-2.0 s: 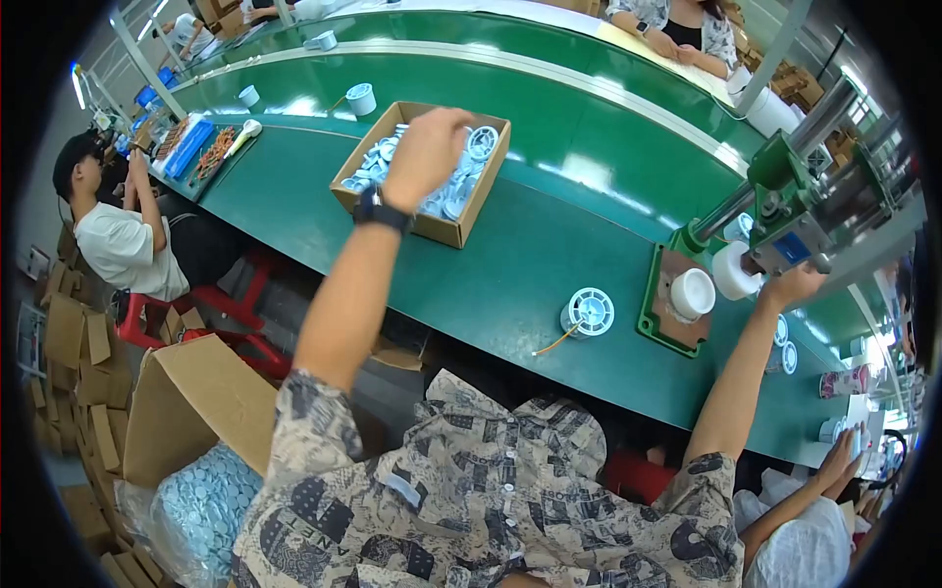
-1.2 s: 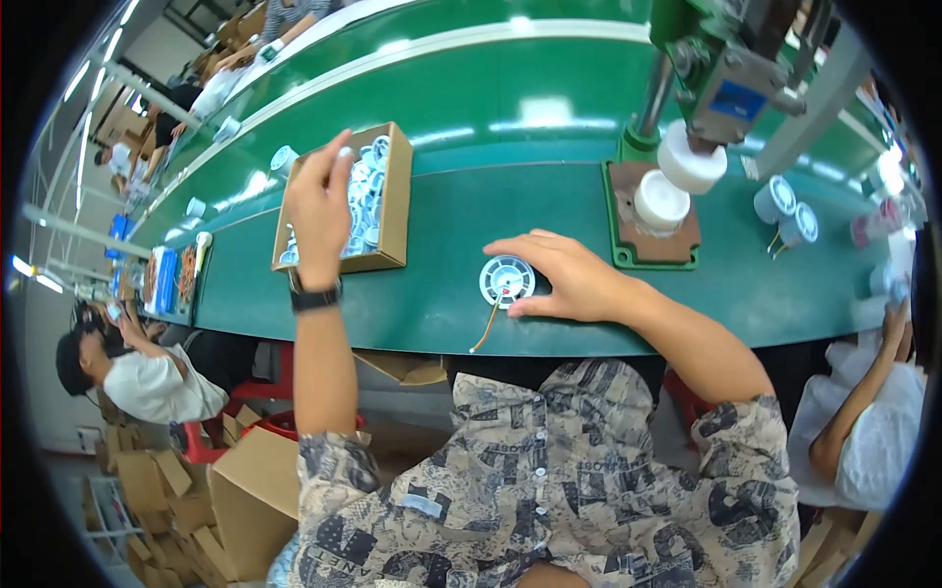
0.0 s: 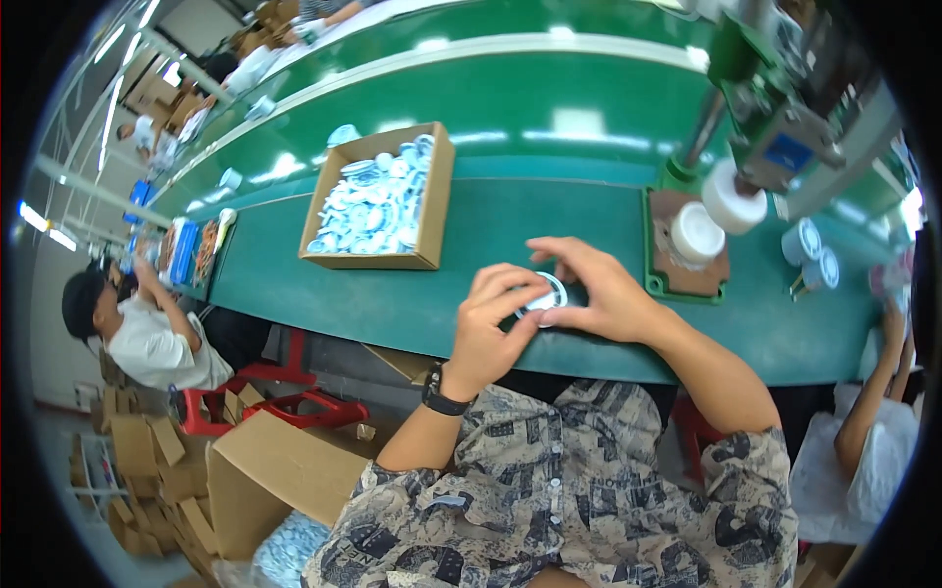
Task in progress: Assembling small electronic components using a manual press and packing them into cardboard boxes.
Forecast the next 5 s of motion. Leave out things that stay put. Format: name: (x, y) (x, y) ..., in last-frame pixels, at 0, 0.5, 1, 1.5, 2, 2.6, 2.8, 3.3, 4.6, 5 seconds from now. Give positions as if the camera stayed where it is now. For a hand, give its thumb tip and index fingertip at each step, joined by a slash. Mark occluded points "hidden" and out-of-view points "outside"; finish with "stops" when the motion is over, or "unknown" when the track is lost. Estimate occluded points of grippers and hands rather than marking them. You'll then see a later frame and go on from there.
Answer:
light blue cylindrical housing with wire: (542, 300) (553, 304) (548, 303) (538, 298) (538, 298) (538, 298) (538, 298) (538, 298) (575, 314) (575, 313)
small round pale cap: (539, 298) (547, 303) (544, 302) (537, 291) (537, 291) (537, 291) (537, 291) hidden (577, 307) (576, 307)
light blue spoked ring cover: hidden hidden (438, 184) (532, 301) (523, 327) (524, 356) (515, 345) (504, 318) (577, 311) (576, 309)
left hand: (537, 308)/(544, 285) (553, 311)/(557, 291) (550, 313)/(553, 290) (516, 343)/(485, 271) (521, 371)/(484, 294) (521, 367)/(490, 321) (522, 363)/(500, 313) (506, 342)/(487, 304) (574, 331)/(540, 262) (574, 330)/(538, 260)
right hand: (548, 307)/(537, 238) (429, 139)/(432, 140) (454, 182)/(468, 181) (551, 305)/(561, 293) (550, 331)/(555, 318) (554, 399)/(554, 371) (547, 384)/(531, 342) (531, 355)/(508, 298) (565, 344)/(586, 280) (557, 344)/(578, 278)

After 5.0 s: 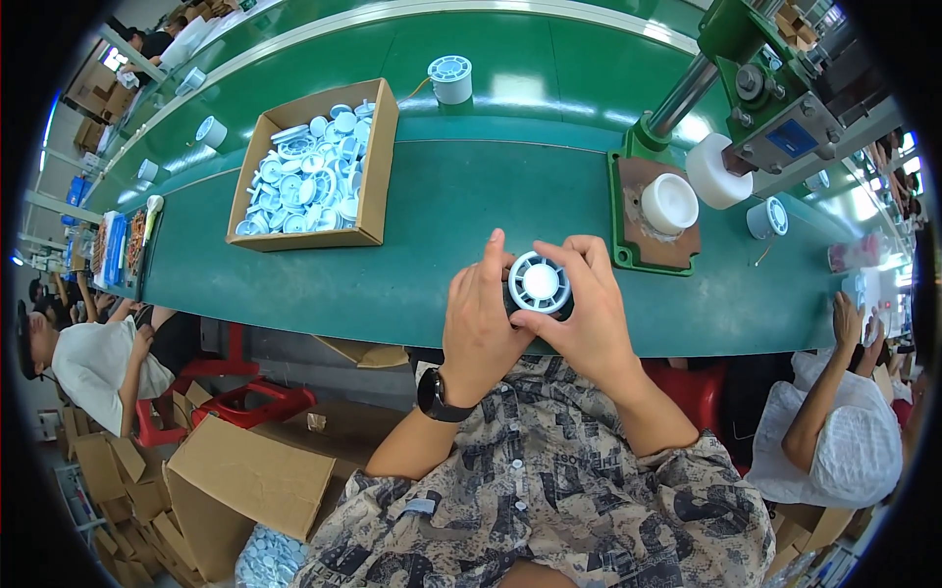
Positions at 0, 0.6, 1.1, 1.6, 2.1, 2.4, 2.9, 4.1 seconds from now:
light blue cylindrical housing with wire: (539, 287) (540, 280) (668, 186) (679, 195) (676, 201) (676, 201) (676, 201) hidden
light blue cylindrical housing with wire: (450, 79) (450, 79) (450, 79) (450, 79) (540, 65) (565, 75) (532, 171) (547, 178)
light blue cylindrical housing with wire: (210, 132) (210, 132) (210, 132) (210, 132) (210, 132) (210, 132) (210, 132) (452, 75)
small round pale cap: (540, 281) (544, 277) (663, 175) hidden hidden hidden hidden hidden
light blue spoked ring cover: (539, 282) (541, 277) (661, 176) hidden hidden hidden hidden hidden
metal press lever with red knob: (861, 119) (861, 119) (861, 119) (863, 99) (841, 77) (827, 262) (906, 202) (866, 110)
left hand: (534, 304)/(497, 230) (548, 311)/(529, 231) (678, 213)/(664, 153) (691, 218)/(674, 158) (543, 92)/(552, 62) (551, 90)/(564, 59) (540, 186)/(542, 132) (443, 101)/(420, 76)
right hand: (519, 321)/(540, 249) (610, 298)/(624, 262) (623, 298)/(632, 284) unknown

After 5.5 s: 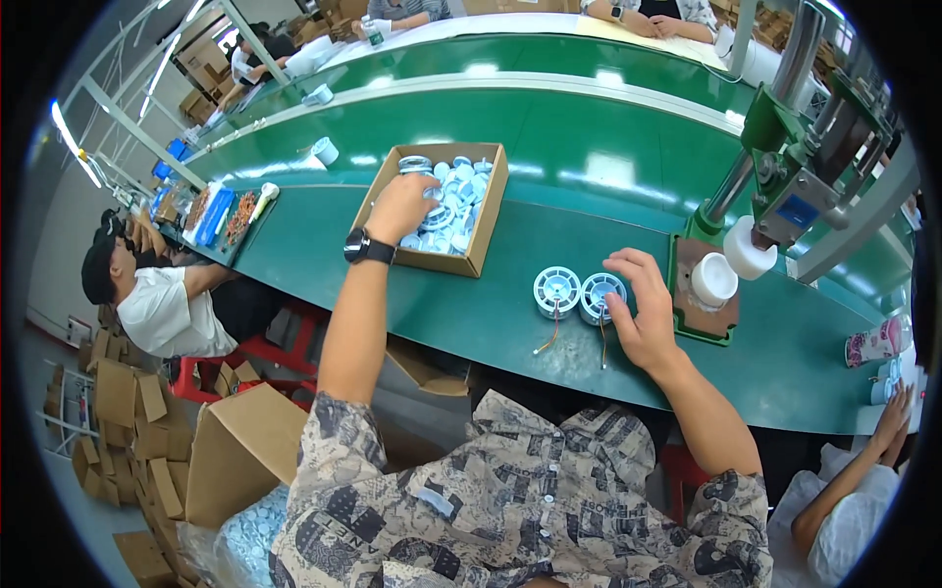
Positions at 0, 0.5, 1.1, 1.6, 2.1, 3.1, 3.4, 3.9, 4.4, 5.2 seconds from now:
small round pale cap: hidden (414, 173) (505, 229) (561, 288) stops
small round pale cap: hidden hidden (628, 247) (616, 280) (606, 291) stops
light blue spoked ring cover: hidden hidden hidden hidden hidden (484, 191) (585, 309) (605, 300) (606, 299) (613, 318)
left hand: (439, 196)/(437, 183) (412, 164)/(411, 158) (502, 235)/(497, 208) (556, 301)/(564, 274) (557, 299)/(563, 267) (469, 198)/(478, 185) (554, 311)/(589, 306) (425, 183)/(428, 169) (424, 166)/(415, 163) (398, 156)/(397, 139)
right hand: (612, 294)/(610, 260) (445, 211)/(435, 210) (626, 260)/(624, 243) (617, 297)/(617, 281) (606, 314)/(609, 304) (626, 300)/(628, 282) (608, 317)/(595, 284) (614, 318)/(604, 263) (613, 320)/(604, 269) (617, 316)/(614, 303)

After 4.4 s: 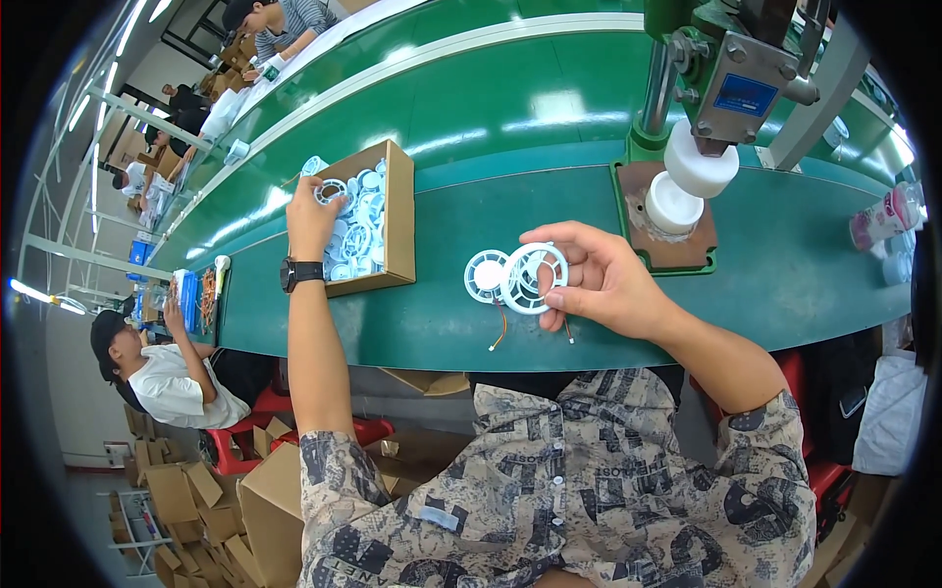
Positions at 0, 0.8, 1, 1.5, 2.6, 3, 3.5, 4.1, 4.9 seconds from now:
light blue spoked ring cover: (534, 278) (548, 298) (550, 300) (563, 319) (565, 316) (568, 321) (624, 317) (624, 319) (586, 276)
light blue spoked ring cover: (330, 193) (302, 197) (401, 301) (463, 334) (505, 331) (514, 339) (451, 328) (432, 311) (487, 274)
left hand: (334, 192)/(326, 192) (291, 204)/(286, 187) (376, 300)/(355, 264) (443, 346)/(418, 311) (529, 381)/(469, 288) (547, 383)/(480, 297) (464, 353)/(432, 311) (459, 329)/(412, 281) (505, 299)/(464, 233)
right hand: (549, 300)/(522, 245) (553, 293)/(544, 281) (556, 293)/(546, 280) (553, 316)/(554, 298) (541, 320)/(549, 291) (545, 326)/(545, 298) (622, 334)/(614, 301) (630, 352)/(622, 305) (589, 308)/(601, 244)

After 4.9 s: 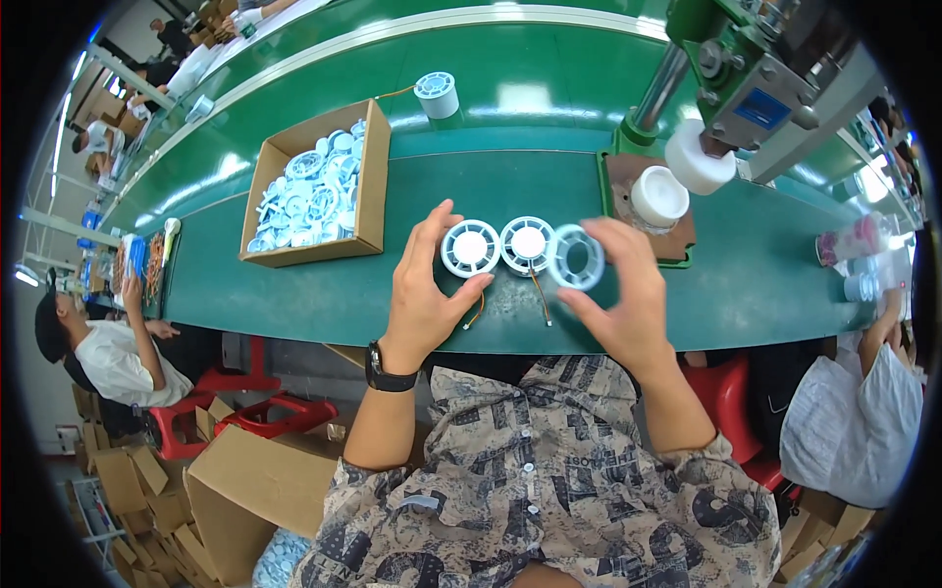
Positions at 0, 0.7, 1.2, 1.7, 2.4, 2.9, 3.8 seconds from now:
light blue cylindrical housing with wire: (527, 245) (537, 256) (550, 262) (609, 164) (660, 171) (660, 195) (660, 195)
light blue cylindrical housing with wire: (469, 251) (433, 249) stops
light blue cylindrical housing with wire: (437, 96) (437, 96) (437, 96) (437, 96) (437, 96) (565, 96) (460, 161)
small round pale cap: (469, 248) (430, 246) stops
small round pale cap: (527, 243) (537, 253) (552, 259) (613, 159) hidden hidden hidden
light blue spoked ring cover: (575, 259) (537, 253) (550, 258) (610, 158) hidden hidden hidden
light blue spoked ring cover: (469, 248) (430, 246) stops
metal press lever with red knob: (829, 71) (829, 71) (829, 71) (829, 71) hidden hidden (845, 58)
left hand: (484, 276)/(451, 203) (527, 310)/(493, 238) (562, 289)/(543, 228) (649, 201)/(624, 143) (683, 208)/(665, 140) (556, 108)/(571, 78) (451, 155)/(424, 111)
right hand: (573, 291)/(595, 228) (542, 286)/(541, 225) (755, 227)/(785, 188) (711, 237)/(720, 213) unknown

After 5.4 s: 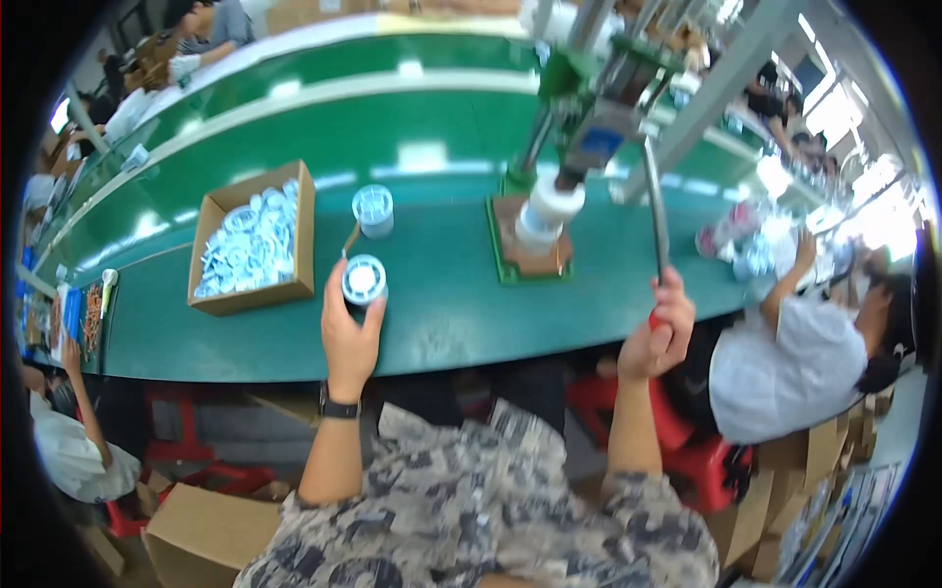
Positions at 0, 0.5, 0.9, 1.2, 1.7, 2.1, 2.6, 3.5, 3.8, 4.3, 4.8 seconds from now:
light blue cylindrical housing with wire: (542, 220) (542, 220) (540, 219) (578, 213) (613, 180) (642, 152) (642, 152) (642, 152) (642, 152) hidden hidden
light blue cylindrical housing with wire: (364, 281) (418, 281) (424, 268) (426, 278) (462, 259) (540, 222) (537, 219) (558, 217) (549, 218) (544, 223) hidden
light blue cylindrical housing with wire: (374, 210) (374, 210) (374, 210) (374, 210) (374, 210) (374, 210) (374, 210) (374, 210) (386, 212) (438, 243) (438, 243)
small round pale cap: (362, 278) (417, 275) (423, 263) (426, 272) (458, 256) (536, 216) hidden hidden hidden hidden hidden
light blue spoked ring cover: (362, 278) (417, 275) (423, 263) (426, 272) (458, 256) (535, 217) hidden hidden hidden hidden hidden
metal press lever with red knob: (658, 220) (700, 69) (700, 69) (700, 69) (700, 69) (700, 69) (672, 70) (698, 68) stops
left hand: (379, 297)/(344, 260) (432, 297)/(400, 258) (437, 289)/(410, 252) (439, 293)/(412, 258) (475, 277)/(445, 237) (548, 233)/(522, 194) (555, 229)/(528, 184) (480, 182)/(457, 137) (403, 224)/(385, 187) (386, 287)/(374, 256) (258, 215)/(255, 198)
right hand: (678, 332)/(669, 318) (727, 137)/(751, 108) (535, 232)/(560, 177) (546, 210)/(584, 171) (565, 166)/(581, 143) (601, 174)/(617, 158) outside (758, 80)/(752, 54) (544, 228)/(582, 178) (548, 217)/(569, 176) (579, 165)/(584, 152)

